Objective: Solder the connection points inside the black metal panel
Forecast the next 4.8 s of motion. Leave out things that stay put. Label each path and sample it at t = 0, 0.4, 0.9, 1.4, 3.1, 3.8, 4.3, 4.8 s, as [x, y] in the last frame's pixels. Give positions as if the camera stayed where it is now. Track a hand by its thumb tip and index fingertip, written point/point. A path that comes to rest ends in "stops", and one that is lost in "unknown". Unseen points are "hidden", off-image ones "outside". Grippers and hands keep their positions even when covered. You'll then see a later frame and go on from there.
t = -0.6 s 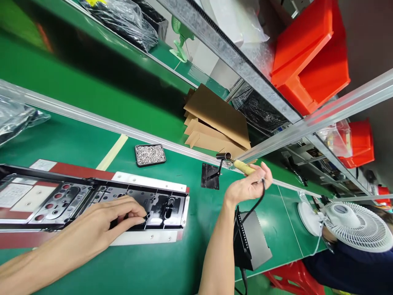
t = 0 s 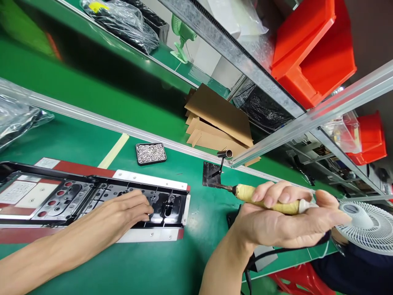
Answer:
yellow-handled soldering iron: [255, 195] [224, 195] [181, 204] [142, 208] [142, 216] [144, 211] [137, 207] [135, 207]
left hand: [144, 210]/[151, 222] [119, 217]/[150, 213] [116, 214]/[147, 208] [108, 207]/[124, 196] unknown
right hand: [341, 209]/[310, 190] [296, 183]/[257, 198] [250, 174]/[220, 204] [191, 174]/[170, 205] [184, 180]/[167, 207] [187, 184]/[162, 207] [186, 177]/[167, 205] [185, 174]/[165, 202]

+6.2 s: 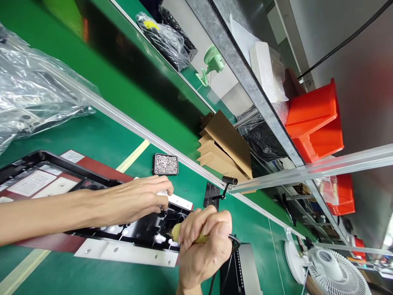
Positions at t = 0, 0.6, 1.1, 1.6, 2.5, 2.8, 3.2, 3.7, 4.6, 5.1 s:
left hand: [161, 203]/[158, 212] [166, 158]/[166, 164] [170, 158]/[164, 164] [172, 185]/[171, 189] [165, 204]/[161, 215] [163, 208]/[160, 217] [159, 209]/[154, 219] [148, 206]/[163, 219] [160, 154]/[160, 160] [162, 158]/[161, 163]
right hand: [228, 216]/[204, 239] [218, 217]/[195, 234] [219, 216]/[198, 233] [228, 212]/[203, 234] [226, 213]/[204, 233] [226, 212]/[204, 232] [227, 212]/[204, 233] [226, 213]/[204, 233] [221, 215]/[201, 231] [218, 215]/[199, 231]

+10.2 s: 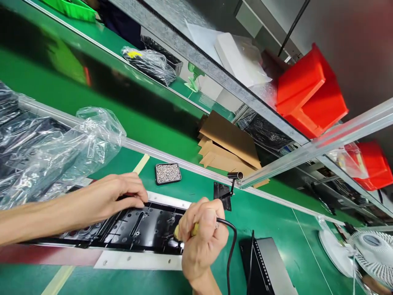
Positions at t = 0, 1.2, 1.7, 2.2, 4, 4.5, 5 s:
yellow-handled soldering iron: [180, 232] [179, 230] [178, 230] [178, 229] [172, 240] [182, 240] [199, 222]
left hand: [146, 201]/[142, 210] [138, 209]/[148, 214] [131, 208]/[150, 216] unknown
right hand: [208, 205]/[195, 228] [208, 204]/[195, 226] [210, 203]/[195, 225] [210, 203]/[194, 225] [212, 207]/[194, 224] [208, 207]/[189, 225] [205, 204]/[185, 210]

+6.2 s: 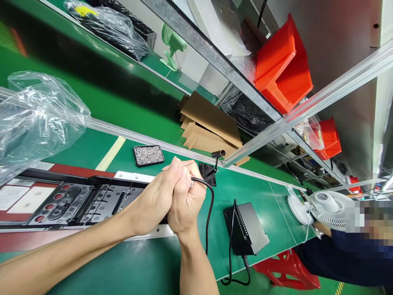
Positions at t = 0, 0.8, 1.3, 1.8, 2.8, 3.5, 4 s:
yellow-handled soldering iron: [179, 188] [176, 190] [176, 190] [176, 191] [175, 193] stops
left hand: [190, 160]/[180, 188] [183, 159]/[186, 192] [182, 157]/[180, 192] [182, 157]/[180, 193] [182, 162]/[179, 193] [178, 163]/[177, 192] [178, 163]/[178, 194]
right hand: [178, 167]/[167, 176] [173, 168]/[163, 177] [172, 168]/[161, 177] [171, 169]/[162, 179] [171, 170]/[162, 181] [170, 171]/[162, 182] [174, 173]/[160, 185]

